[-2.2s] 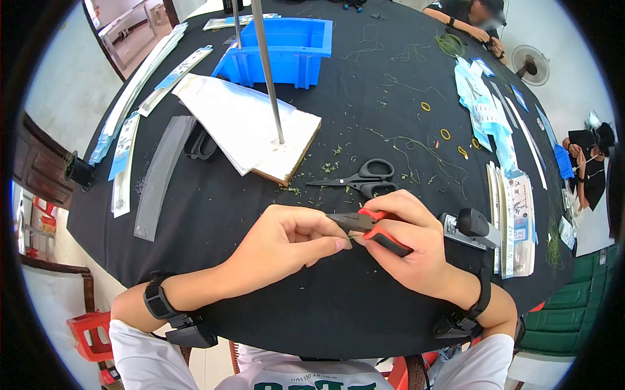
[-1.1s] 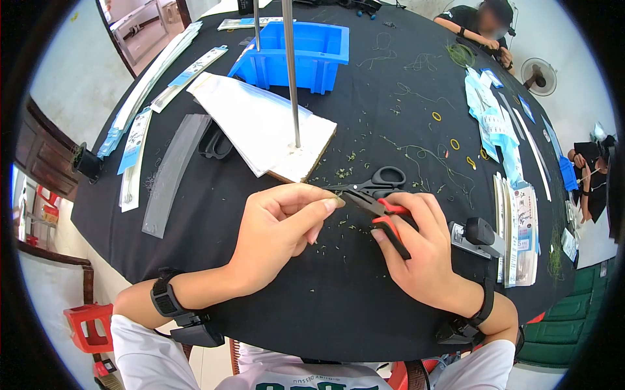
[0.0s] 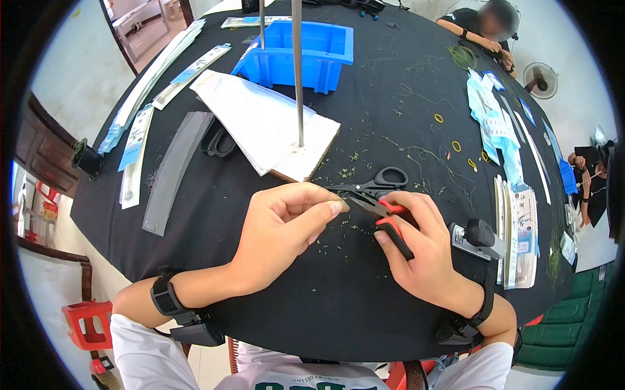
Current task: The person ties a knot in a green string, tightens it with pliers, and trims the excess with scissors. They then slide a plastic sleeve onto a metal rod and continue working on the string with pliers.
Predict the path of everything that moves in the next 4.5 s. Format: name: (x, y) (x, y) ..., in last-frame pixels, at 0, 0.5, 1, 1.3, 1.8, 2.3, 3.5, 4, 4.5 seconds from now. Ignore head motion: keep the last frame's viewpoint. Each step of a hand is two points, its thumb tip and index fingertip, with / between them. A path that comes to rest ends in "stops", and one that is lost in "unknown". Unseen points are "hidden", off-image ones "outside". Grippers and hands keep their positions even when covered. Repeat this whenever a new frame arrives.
red and black needle-nose pliers: (381, 210) (384, 208) (378, 216) (380, 221) (381, 224) (381, 224) (386, 219) (368, 263) (356, 254)
thin green string: (346, 201) (342, 199) (343, 206) (346, 208) (346, 210) (344, 211) (341, 200) (367, 252) (370, 256)
left hand: (337, 204)/(342, 208) (334, 204)/(340, 208) (338, 211)/(339, 212) (340, 212)/(342, 214) (338, 214)/(341, 218) (333, 217)/(336, 220) (332, 202)/(330, 199) (355, 248)/(355, 242) (354, 255)/(362, 247)
right hand: (379, 238)/(386, 219) (381, 235)/(389, 218) (378, 240)/(389, 225) (375, 245)/(386, 233) (377, 243)/(383, 237) (376, 242)/(383, 239) (379, 242)/(385, 235) (373, 261)/(377, 248) (377, 262)/(382, 255)

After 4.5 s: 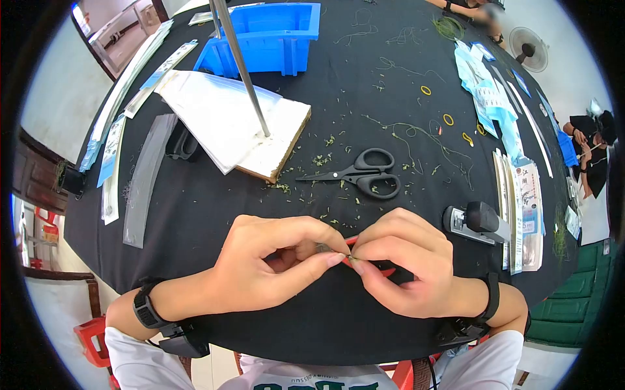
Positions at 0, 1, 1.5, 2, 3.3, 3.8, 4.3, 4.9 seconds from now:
black scissors: (348, 175) (348, 175) (367, 181) (356, 231) (357, 235) (356, 229) (362, 163) (368, 163)
thin green string: (350, 257) (344, 249) (316, 202) (308, 201) hidden hidden (316, 210) (247, 235)
left hand: (330, 257)/(339, 247) (333, 247)/(333, 245) (298, 204)/(302, 197) (289, 205)/(290, 200) unknown
right hand: (359, 262)/(363, 256) (383, 187)/(380, 162) (381, 224)/(375, 207) (368, 296)/(355, 263) (361, 277)/(358, 260) (365, 266)/(364, 254) (390, 188)/(396, 167) (288, 256)/(286, 237)

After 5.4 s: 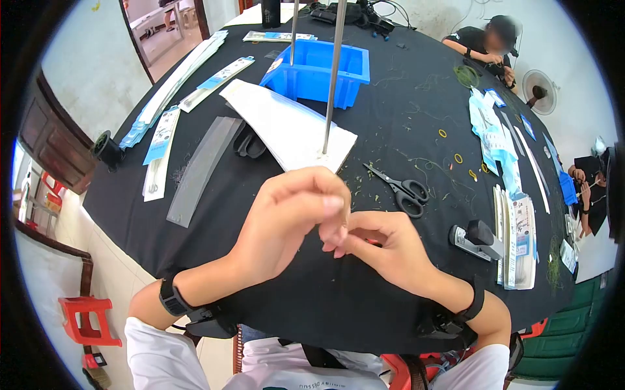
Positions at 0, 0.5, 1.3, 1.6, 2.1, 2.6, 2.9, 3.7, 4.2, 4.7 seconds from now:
thin green string: (344, 214) (339, 225) (379, 234) (377, 227) (380, 215) (373, 223) (372, 230) (371, 218) (369, 220) (368, 223)
left hand: (334, 212)/(340, 224) (315, 228)/(310, 224) (367, 243)/(371, 223) (370, 232)/(368, 228) (361, 207)/(361, 224) (361, 223)/(363, 224) (364, 230)/(365, 232) (361, 221)/(361, 226) stops
right hand: (338, 243)/(330, 236) (373, 237)/(369, 215) (389, 223)/(378, 206) (384, 222)/(371, 209) (385, 224)/(384, 222) (391, 236)/(387, 223) (386, 240)/(386, 228) (384, 223)/(383, 214) (379, 223)/(374, 215) (377, 225)/(377, 221)

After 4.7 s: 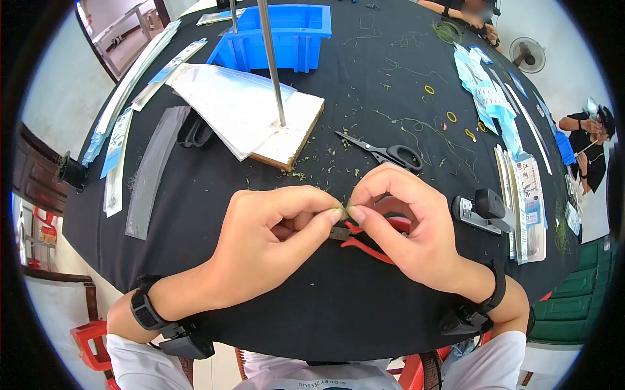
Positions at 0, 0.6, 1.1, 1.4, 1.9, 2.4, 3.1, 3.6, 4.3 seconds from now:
red and black needle-nose pliers: (352, 235) (360, 240) (372, 200) (388, 193) (379, 184) (378, 188) (381, 199) (379, 189) (379, 216)
thin green string: (345, 211) (326, 187) (316, 174) (315, 175) (315, 176) (315, 177) (325, 183) (320, 181) (352, 225)
left hand: (330, 215)/(333, 211) (315, 188)/(324, 197) (304, 173)/(315, 186) unknown
right hand: (357, 212)/(356, 206) (375, 267)/(376, 224) (379, 217)/(383, 216) (409, 212)/(366, 214) (391, 217)/(374, 189) (392, 219)/(384, 188) (378, 219)/(387, 210) (380, 208)/(377, 195) (375, 233)/(372, 213)

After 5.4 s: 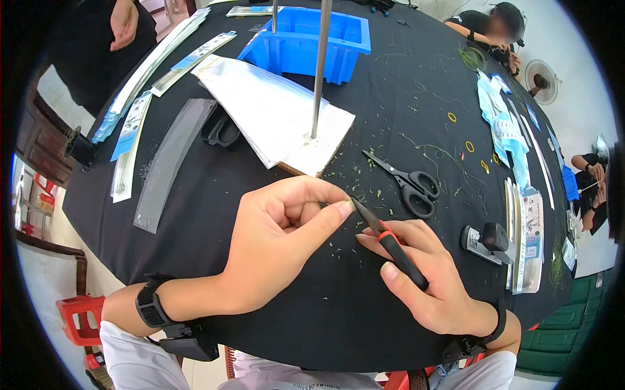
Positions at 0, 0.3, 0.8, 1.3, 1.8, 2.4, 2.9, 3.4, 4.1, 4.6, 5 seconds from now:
red and black needle-nose pliers: (383, 232) (381, 235) (381, 236) (383, 235) (385, 236) (386, 236) (380, 240) (414, 207) (402, 240) (394, 239) (396, 227)
thin green string: (352, 203) (353, 209) (354, 211) (356, 214) (356, 215) (356, 217) (355, 218) (374, 238) (377, 257) stops
left hand: (342, 206)/(341, 202) (345, 213)/(344, 209) (346, 215)/(346, 210) (347, 217)/(347, 212) (348, 217)/(348, 215) (347, 219)/(347, 216) (347, 221)/(347, 218) (363, 242)/(362, 242) (370, 255)/(369, 258) (367, 258)/(368, 260) (364, 258)/(367, 253)
right hand: (380, 272)/(374, 244) (379, 271)/(378, 265) (381, 269)/(373, 271) (394, 262)/(377, 277) (399, 259)/(383, 280) (393, 260)/(387, 281) (382, 271)/(380, 275) (390, 255)/(388, 233) (388, 263)/(393, 246) stops

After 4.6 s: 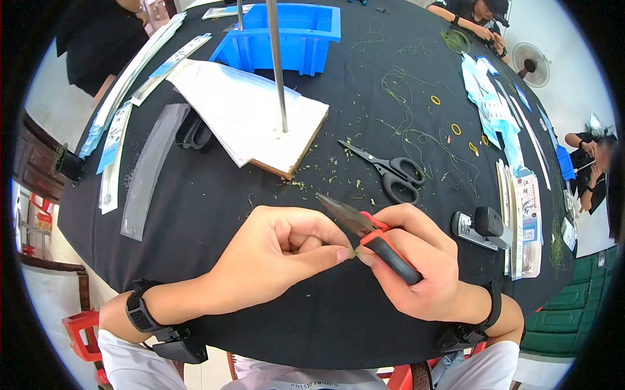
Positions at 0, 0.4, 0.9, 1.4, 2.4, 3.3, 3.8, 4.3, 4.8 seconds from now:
red and black needle-nose pliers: (372, 231) (374, 218) (368, 221) (365, 218) (371, 198) (374, 208) (366, 204) (370, 206) (393, 197)
thin green string: (354, 253) (353, 250) (352, 251) (354, 253) (318, 194) (322, 197) (314, 185) (318, 185) (350, 223)
left hand: (343, 253)/(346, 254) (341, 253)/(345, 247) (339, 250)/(340, 251) (338, 255)/(337, 251) (308, 194)/(313, 200) (311, 198)/(318, 202) (304, 184)/(313, 188) (306, 183)/(314, 189) (332, 224)/(334, 219)
right hand: (367, 256)/(367, 242) (369, 253)/(368, 239) (368, 253)/(366, 242) (370, 258)/(367, 251) (369, 237)/(374, 205) (367, 247)/(376, 228) (369, 237)/(375, 209) (368, 241)/(376, 216) (377, 235)/(371, 221)

